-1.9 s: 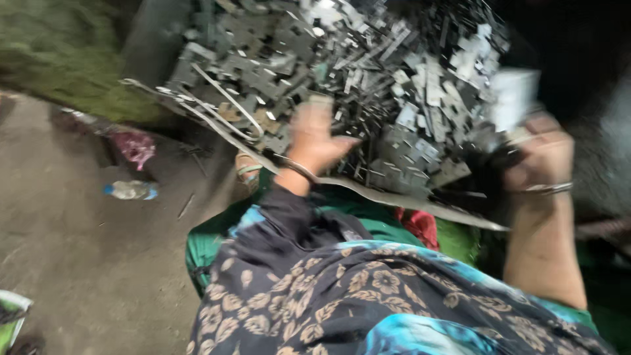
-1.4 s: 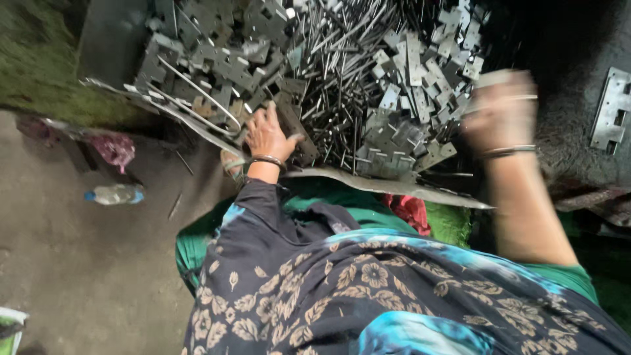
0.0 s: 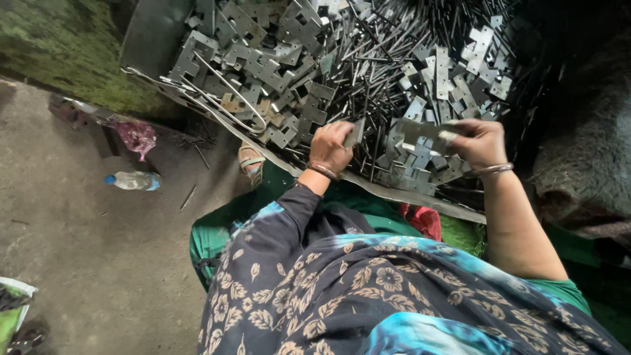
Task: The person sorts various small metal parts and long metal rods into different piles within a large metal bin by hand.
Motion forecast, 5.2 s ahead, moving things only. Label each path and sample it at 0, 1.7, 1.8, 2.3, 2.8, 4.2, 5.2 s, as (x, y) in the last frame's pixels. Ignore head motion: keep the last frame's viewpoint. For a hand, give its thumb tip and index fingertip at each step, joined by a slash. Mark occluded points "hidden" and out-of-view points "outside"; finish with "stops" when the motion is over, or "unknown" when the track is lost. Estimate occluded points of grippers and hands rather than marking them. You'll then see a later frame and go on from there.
notched metal hinge leaf: (355, 133) hidden hidden hidden outside hidden hidden
notched metal hinge leaf: (426, 136) hidden hidden hidden outside hidden hidden
notched metal hinge leaf: hidden (319, 97) (319, 99) (283, 116) (351, 136) outside hidden
notched metal hinge leaf: hidden hidden hidden (405, 137) (420, 140) outside hidden
notched metal hinge leaf: hidden hidden hidden hidden hidden (325, 100) (300, 72)
left hand: (349, 133)/(352, 127) (328, 114)/(311, 96) (328, 117)/(316, 100) (294, 107)/(296, 96) (343, 133)/(348, 127) (325, 110)/(324, 95) (284, 96)/(277, 75)

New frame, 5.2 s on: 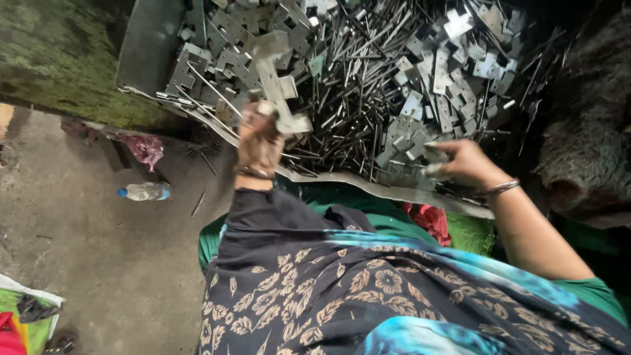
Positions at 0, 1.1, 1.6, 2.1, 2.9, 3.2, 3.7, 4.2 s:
notched metal hinge leaf: (278, 91) (296, 122) (362, 151) outside outside stops
notched metal hinge leaf: (426, 158) (452, 139) (376, 146) outside outside stops
notched metal hinge leaf: hidden hidden hidden hidden (302, 80) (341, 115) (353, 133) (315, 137)
notched metal hinge leaf: hidden hidden hidden hidden hidden (386, 138) (395, 142) (406, 131)
left hand: (267, 114)/(259, 94) (294, 115)/(296, 112) (351, 128)/(373, 126) (303, 122)/(286, 97) (303, 122)/(297, 81) (337, 118)/(336, 116) (345, 141)/(349, 132) (315, 113)/(329, 109)
right hand: (433, 165)/(431, 141) (447, 148)/(441, 129) (404, 158)/(399, 146) (618, 121)/(617, 109) (399, 147)/(390, 118) (388, 156)/(382, 117) (408, 170)/(403, 130) (428, 147)/(432, 119)

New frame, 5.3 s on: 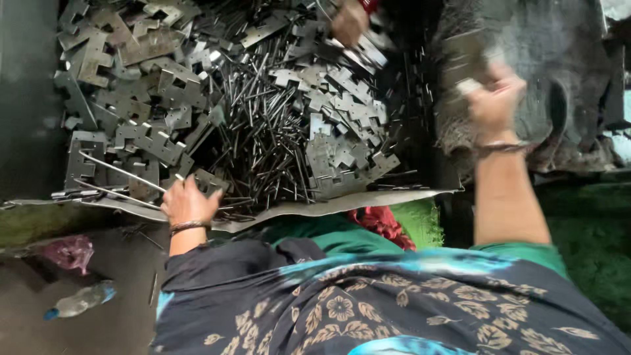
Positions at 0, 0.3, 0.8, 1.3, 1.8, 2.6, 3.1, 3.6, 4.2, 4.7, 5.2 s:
notched metal hinge leaf: (465, 51) (475, 66) (489, 85) hidden hidden hidden hidden hidden hidden hidden hidden
notched metal hinge leaf: (469, 71) (483, 77) (501, 86) hidden hidden hidden hidden hidden hidden hidden hidden
notched metal hinge leaf: (209, 183) (201, 188) (213, 195) (179, 181) (240, 157) (362, 100) (488, 73) hidden hidden hidden hidden
notched metal hinge leaf: hidden hidden hidden (344, 135) (358, 138) (373, 101) (500, 72) hidden hidden hidden hidden
notched metal hinge leaf: hidden hidden hidden hidden hidden (237, 172) (225, 159) (262, 170) (233, 173) (370, 71) (493, 72)
notched metal hinge leaf: hidden hidden hidden hidden hidden hidden hidden (340, 112) (317, 116) (390, 95) (505, 73)
left hand: (222, 192)/(194, 175) (203, 206)/(194, 192) (216, 196)/(212, 187) (204, 187)/(170, 153) (228, 159)/(226, 156) (302, 161)/(275, 132) (238, 165)/(223, 151) (261, 167)/(260, 157) (232, 159)/(239, 150) (234, 138)/(221, 131) (177, 158)/(165, 151)
right hand: (463, 85)/(471, 64) (493, 84)/(496, 63) (343, 133)/(344, 117) (348, 138)/(341, 119) (376, 133)/(375, 122) (389, 122)/(383, 108) (403, 95)/(401, 82) (357, 124)/(342, 109) (335, 137)/(331, 116) (403, 100)/(401, 90) (380, 105)/(383, 98)

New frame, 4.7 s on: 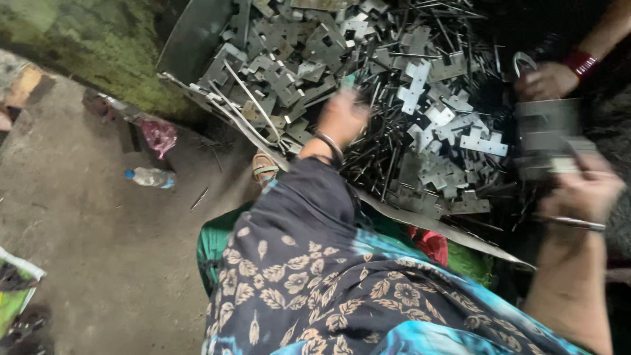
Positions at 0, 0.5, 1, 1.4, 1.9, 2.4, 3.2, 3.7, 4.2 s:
notched metal hinge leaf: (547, 120) outside outside outside outside outside outside hidden hidden
notched metal hinge leaf: (550, 153) outside outside outside outside outside outside hidden hidden
notched metal hinge leaf: hidden (289, 79) (296, 95) (340, 109) (306, 129) (424, 172) outside hidden hidden
notched metal hinge leaf: hidden hidden hidden (419, 144) (497, 160) (461, 177) outside hidden hidden
left hand: (369, 114)/(359, 102) (306, 105)/(300, 95) (326, 92)/(322, 96) (346, 105)/(344, 103) (304, 105)/(313, 104) (423, 185)/(432, 167) (335, 160)/(342, 152) (287, 166)/(290, 162) (289, 190)/(288, 190)
right hand: (554, 166)/(557, 154) (521, 157)/(529, 152) (416, 152)/(426, 126) (427, 149)/(427, 125) (502, 155)/(496, 144) (453, 203)/(447, 170) (572, 190)/(565, 174) (343, 137)/(333, 126) (342, 95)/(337, 89)

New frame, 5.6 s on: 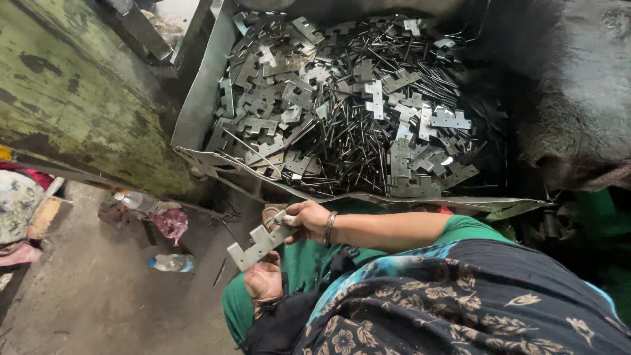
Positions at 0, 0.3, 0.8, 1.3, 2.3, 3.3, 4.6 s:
notched metal hinge leaf: (261, 244) (266, 252) (271, 247) (291, 208) (259, 226) (234, 277) (232, 280)
left hand: (245, 260)/(252, 248) (242, 255)/(253, 241) (245, 257)/(250, 244) (267, 233)/(284, 223) (259, 229)/(257, 209) (226, 261)/(231, 256) (227, 265)/(231, 260)
right hand: (285, 220)/(275, 221) (286, 230)/(278, 230) (293, 227)/(283, 226) (314, 216)/(309, 202) (390, 239)/(377, 231) (395, 221)/(384, 209) (422, 213)/(418, 195)

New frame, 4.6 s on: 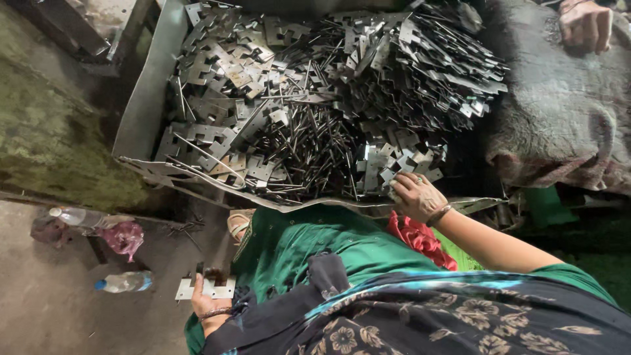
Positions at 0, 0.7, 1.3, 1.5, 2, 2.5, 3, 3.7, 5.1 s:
notched metal hinge leaf: (205, 289) (218, 252) (219, 223) (225, 208) (235, 197) (244, 191) (246, 190) (259, 182) (314, 152)
left hand: (198, 274)/(202, 267) (226, 240)/(218, 229) (230, 210)/(224, 202) (236, 196)/(228, 189) (247, 185)/(241, 179) (260, 181)/(253, 174) (259, 177)/(253, 171) (271, 170)/(268, 163) (333, 157)/(335, 156)
right hand: (397, 200)/(392, 182) (434, 79)/(457, 54) (431, 62)/(442, 48) (433, 72)/(444, 56) (439, 135)/(459, 99) (459, 115)/(460, 102) (451, 59)/(465, 40) (393, 190)/(385, 160) (394, 127)/(385, 120)

